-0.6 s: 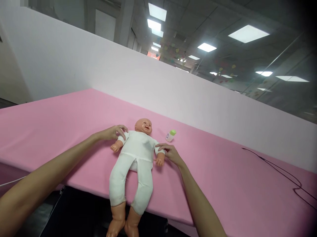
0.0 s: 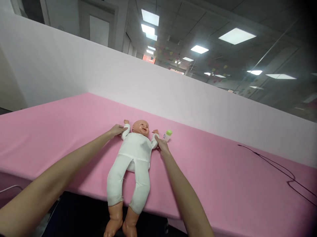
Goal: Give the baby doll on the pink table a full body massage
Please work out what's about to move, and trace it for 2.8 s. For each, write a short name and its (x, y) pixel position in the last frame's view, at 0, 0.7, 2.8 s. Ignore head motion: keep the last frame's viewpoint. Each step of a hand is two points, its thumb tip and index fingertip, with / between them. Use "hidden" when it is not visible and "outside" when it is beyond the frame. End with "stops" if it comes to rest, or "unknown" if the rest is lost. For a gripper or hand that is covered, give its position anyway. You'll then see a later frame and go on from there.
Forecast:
left hand: (131, 129)/(125, 132) (122, 142)/(124, 139) (126, 129)/(125, 127)
right hand: (155, 135)/(157, 141) (153, 159)/(150, 151) unknown

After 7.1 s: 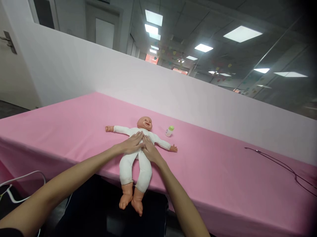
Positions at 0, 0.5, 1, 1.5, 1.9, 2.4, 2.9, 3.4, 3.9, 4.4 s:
left hand: (145, 143)/(145, 134) (146, 135)/(139, 128) (147, 141)/(146, 133) (142, 138)/(137, 131) (149, 136)/(143, 130) (142, 141)/(137, 133) (146, 135)/(142, 129) (131, 159)/(133, 152) (122, 208)/(126, 187) (118, 200)/(124, 190)
right hand: (141, 144)/(141, 134) (146, 137)/(150, 133) (141, 140)/(139, 131) (144, 142)/(147, 136) (143, 138)/(144, 130) (144, 144)/(147, 138) (147, 136)/(146, 131) (165, 138)/(168, 139) (173, 142)/(176, 148) (172, 138)/(172, 144)

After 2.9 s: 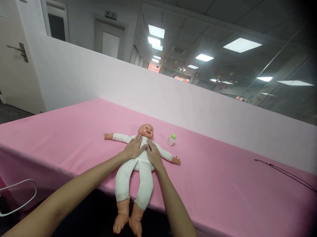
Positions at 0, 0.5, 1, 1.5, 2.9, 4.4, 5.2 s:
left hand: (147, 144)/(142, 137) (129, 172)/(131, 163) (115, 233)/(122, 206) (112, 222)/(120, 210) (96, 185)/(101, 178) (135, 146)/(136, 148) (112, 170)/(116, 165)
right hand: (147, 145)/(146, 139) (166, 148)/(170, 149) (175, 152)/(179, 159) (174, 148)/(174, 154) (176, 143)/(176, 146) (153, 144)/(154, 148) (172, 140)/(170, 142)

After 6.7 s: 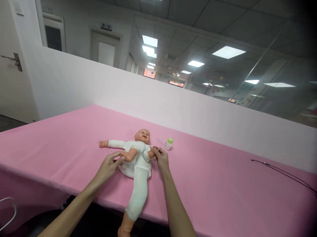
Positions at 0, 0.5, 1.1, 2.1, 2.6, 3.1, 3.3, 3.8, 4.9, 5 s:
left hand: (127, 155)/(129, 155) (91, 206)/(99, 200) (121, 159)/(123, 158) (123, 161)/(125, 157) (95, 224)/(100, 211) (100, 184)/(100, 191) (109, 147)/(108, 142) (114, 145)/(110, 145) unknown
right hand: (155, 147)/(154, 151) (174, 148)/(172, 152) (160, 147)/(159, 151) (159, 147)/(158, 151) (174, 158)/(171, 160) (153, 196)/(154, 211) (135, 228)/(138, 223) outside/(154, 215) (162, 182)/(159, 173) (165, 197)/(162, 185)

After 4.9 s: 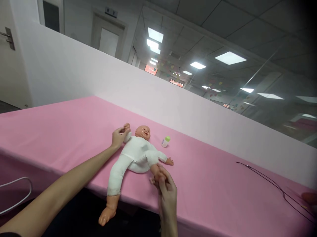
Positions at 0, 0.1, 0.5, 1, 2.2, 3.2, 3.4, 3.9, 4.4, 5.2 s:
right hand: (161, 176)/(158, 167) (163, 189)/(159, 178) (155, 185)/(153, 174) (151, 179)/(150, 170) (154, 204)/(152, 191) (154, 201)/(153, 189) (155, 204)/(152, 193) (144, 155)/(143, 151) (153, 212)/(150, 200) (152, 177)/(150, 168)

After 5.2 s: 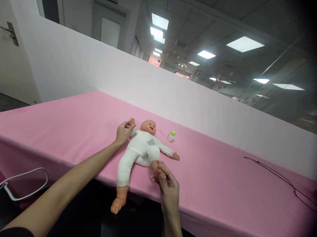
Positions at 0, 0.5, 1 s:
left hand: (134, 125)/(133, 126) (138, 127)/(136, 126) (142, 133)/(140, 132)
right hand: (160, 171)/(158, 163) (165, 171)/(162, 163) (158, 158)/(157, 151)

